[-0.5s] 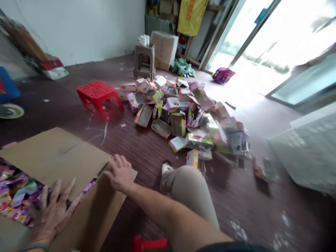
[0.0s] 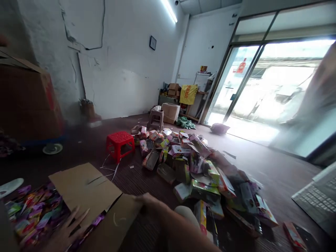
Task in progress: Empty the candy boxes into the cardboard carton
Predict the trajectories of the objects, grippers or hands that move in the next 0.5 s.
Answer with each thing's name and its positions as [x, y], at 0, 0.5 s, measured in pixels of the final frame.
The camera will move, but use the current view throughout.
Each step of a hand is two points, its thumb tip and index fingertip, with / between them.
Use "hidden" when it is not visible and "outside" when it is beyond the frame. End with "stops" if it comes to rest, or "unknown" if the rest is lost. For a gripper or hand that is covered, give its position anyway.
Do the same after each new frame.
large cardboard carton of candy packets: [71, 213] [42, 243]
left hand: [81, 232]/[92, 224] [38, 239]/[45, 215]
right hand: [133, 196]/[135, 204] [77, 211]/[88, 183]

